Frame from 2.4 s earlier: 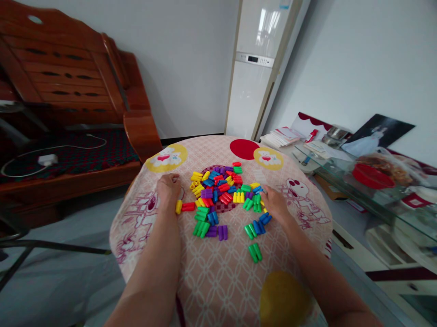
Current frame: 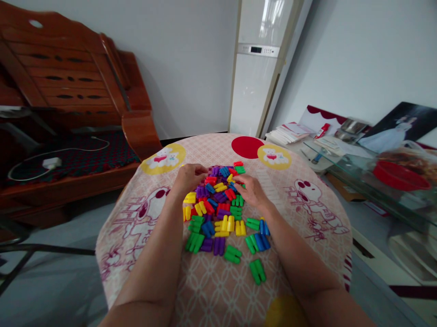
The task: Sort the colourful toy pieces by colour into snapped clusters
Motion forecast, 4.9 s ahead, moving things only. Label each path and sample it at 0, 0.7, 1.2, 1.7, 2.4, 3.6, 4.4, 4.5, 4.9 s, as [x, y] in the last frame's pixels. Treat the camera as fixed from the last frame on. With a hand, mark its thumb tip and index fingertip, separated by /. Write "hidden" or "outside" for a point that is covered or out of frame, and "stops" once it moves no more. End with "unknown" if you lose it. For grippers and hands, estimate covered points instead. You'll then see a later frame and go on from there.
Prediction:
yellow toy piece: [221, 187] [228, 180] [234, 176] [294, 172] hidden hidden [291, 183] stops
yellow toy piece: hidden [181, 176] [181, 176] [184, 176] [188, 176] [281, 172] [289, 176] [289, 177] [293, 179]
left hand: [207, 176]/[208, 174] [223, 179]/[225, 181] [233, 171]/[235, 174] [192, 167]/[192, 165] [187, 180]/[185, 176] [228, 174]/[228, 169] [225, 172]/[223, 169] stops
right hand: [235, 184]/[230, 181] [238, 182]/[233, 180] [235, 181]/[229, 168] [294, 176]/[293, 177] [283, 170]/[283, 165] [283, 174]/[282, 176] unknown

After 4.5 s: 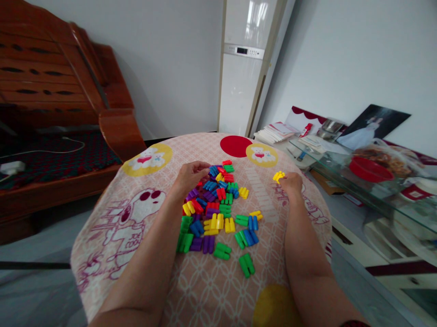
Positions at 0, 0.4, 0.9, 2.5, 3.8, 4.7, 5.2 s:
yellow toy piece: [176, 198] [176, 198] [176, 198] [176, 198] [206, 179] [287, 168] [286, 175]
left hand: [213, 171]/[211, 169] [212, 172]/[211, 169] [177, 173]/[179, 169] [205, 170]/[206, 166] [207, 174]/[203, 175] [224, 175]/[223, 173] [219, 175]/[217, 172]

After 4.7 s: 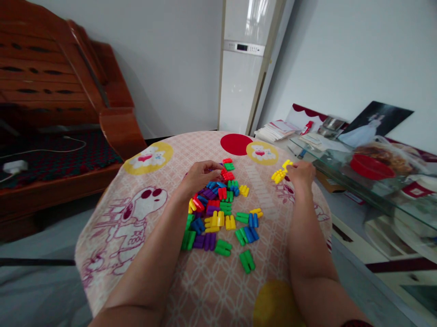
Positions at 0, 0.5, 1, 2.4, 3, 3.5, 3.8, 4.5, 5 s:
yellow toy piece: [287, 165] [286, 172] [285, 178] hidden hidden hidden hidden hidden hidden
yellow toy piece: [244, 190] [244, 190] [244, 190] [285, 183] [284, 183] [282, 182] [285, 183] hidden hidden
yellow toy piece: [218, 219] [218, 219] [218, 219] [218, 219] [218, 219] [218, 219] [218, 219] [278, 183] [284, 185]
left hand: [224, 173]/[223, 171] [219, 172]/[217, 170] [217, 172]/[216, 170] [211, 170]/[210, 169] [213, 173]/[213, 171] [205, 169]/[204, 167] [187, 163]/[185, 163] [188, 165]/[187, 165] [194, 167]/[193, 167]

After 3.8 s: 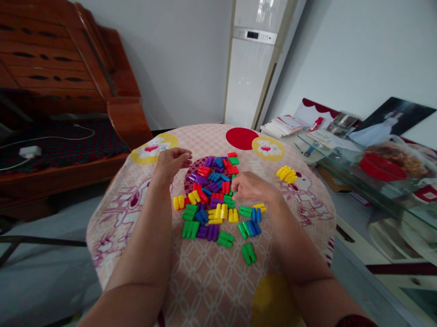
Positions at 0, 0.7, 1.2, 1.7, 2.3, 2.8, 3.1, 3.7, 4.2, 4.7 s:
yellow toy piece: [221, 211] [284, 179] [289, 182] [290, 182] hidden hidden hidden hidden hidden hidden
yellow toy piece: [194, 197] [194, 197] [194, 197] [194, 197] [194, 197] [198, 201] [201, 204] [239, 174] [252, 183] [283, 171]
left hand: [192, 155]/[191, 155] [193, 156]/[193, 156] [200, 159]/[198, 159] [190, 159]/[188, 159] [177, 176]/[171, 180] [213, 179]/[214, 181] [197, 166]/[197, 167] stops
right hand: [237, 198]/[236, 195] [285, 178]/[286, 177] [291, 182]/[293, 178] [298, 161]/[300, 163] [254, 174]/[256, 181] [203, 198]/[197, 197] [202, 207]/[199, 206] [237, 179]/[233, 174] [251, 179]/[252, 177] [286, 172]/[287, 174]

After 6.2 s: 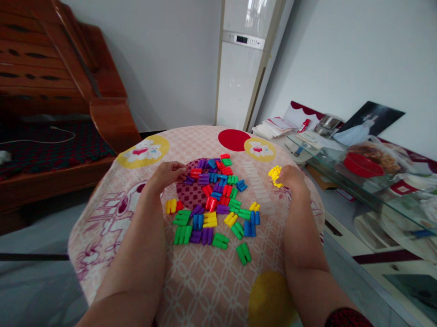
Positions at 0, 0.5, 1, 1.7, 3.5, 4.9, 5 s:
yellow toy piece: [210, 219] [210, 219] [206, 222] [274, 168] [273, 175] hidden hidden
yellow toy piece: [255, 207] [255, 207] [255, 207] [255, 207] [255, 205] [269, 170] [270, 171]
left hand: [190, 172]/[188, 171] [190, 172]/[188, 172] [187, 172]/[186, 171] [187, 172]/[186, 171] [262, 206]/[263, 208] [229, 207]/[234, 207] [231, 211]/[237, 210]
right hand: [277, 182]/[281, 176] [246, 185]/[246, 186] [212, 225]/[210, 220] [277, 168]/[279, 171] [273, 159]/[272, 164] [272, 167]/[273, 169] [272, 167]/[273, 169]

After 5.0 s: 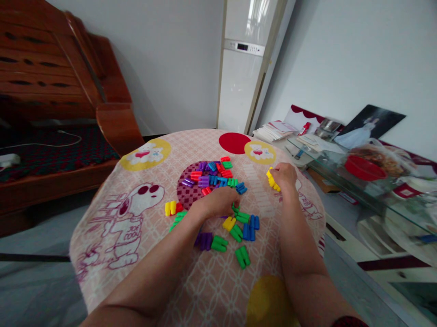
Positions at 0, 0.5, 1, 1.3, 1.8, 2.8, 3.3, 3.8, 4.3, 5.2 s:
yellow toy piece: [171, 208] [171, 208] [171, 208] [171, 208] [183, 209] [253, 166] [270, 167] [271, 172] hidden hidden
yellow toy piece: [229, 223] [229, 223] [229, 223] [229, 223] [229, 223] [229, 223] [229, 223] [229, 223] [228, 225] [269, 180]
left hand: [230, 214]/[236, 212] [232, 220]/[240, 213] [193, 186]/[194, 183] [178, 201]/[177, 196] [191, 167]/[192, 168] [184, 166]/[184, 164] stops
right hand: [272, 170]/[273, 172] [269, 175]/[271, 175] [229, 186]/[228, 189] [228, 184]/[231, 189] [194, 212]/[185, 206] [258, 165]/[253, 164] [273, 165]/[269, 165] [275, 168]/[270, 171] [231, 221]/[235, 221] [271, 180]/[268, 180]

